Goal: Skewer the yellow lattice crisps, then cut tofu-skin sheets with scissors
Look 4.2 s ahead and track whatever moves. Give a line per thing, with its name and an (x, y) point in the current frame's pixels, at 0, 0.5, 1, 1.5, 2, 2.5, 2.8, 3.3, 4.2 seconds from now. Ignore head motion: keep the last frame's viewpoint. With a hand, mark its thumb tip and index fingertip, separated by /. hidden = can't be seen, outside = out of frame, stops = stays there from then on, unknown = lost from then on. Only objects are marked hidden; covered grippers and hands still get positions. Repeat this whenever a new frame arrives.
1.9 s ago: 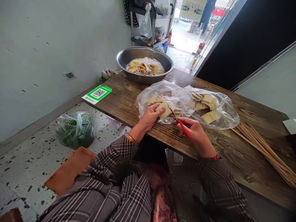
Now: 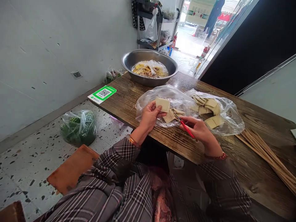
square tofu-skin sheet: (162, 105) (171, 106) (167, 109) (168, 110) (167, 112) (172, 115) (173, 114) (176, 117) (178, 120)
left hand: (165, 106)/(162, 103) (174, 107)/(168, 105) (171, 112)/(164, 108) (172, 112)/(164, 109) (171, 113)/(164, 110) (178, 117)/(171, 115) (177, 115)/(170, 114) (179, 116)/(174, 118) (182, 116)/(176, 121)
right hand: (179, 126)/(176, 120) (184, 129)/(177, 123) (184, 130)/(175, 124) (186, 134)/(176, 127) (183, 134)/(175, 127) (182, 134)/(175, 126) (182, 133)/(176, 125) (182, 132)/(176, 126) (185, 130)/(177, 125)

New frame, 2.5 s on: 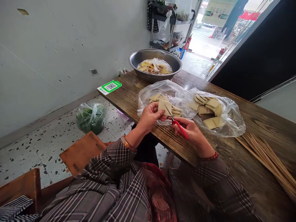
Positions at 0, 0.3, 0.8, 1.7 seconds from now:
square tofu-skin sheet: (165, 108) (165, 107) (168, 110) (169, 113)
left hand: (169, 110)/(164, 108) (168, 108)/(164, 107) (170, 108)/(167, 111) (173, 109)/(169, 114)

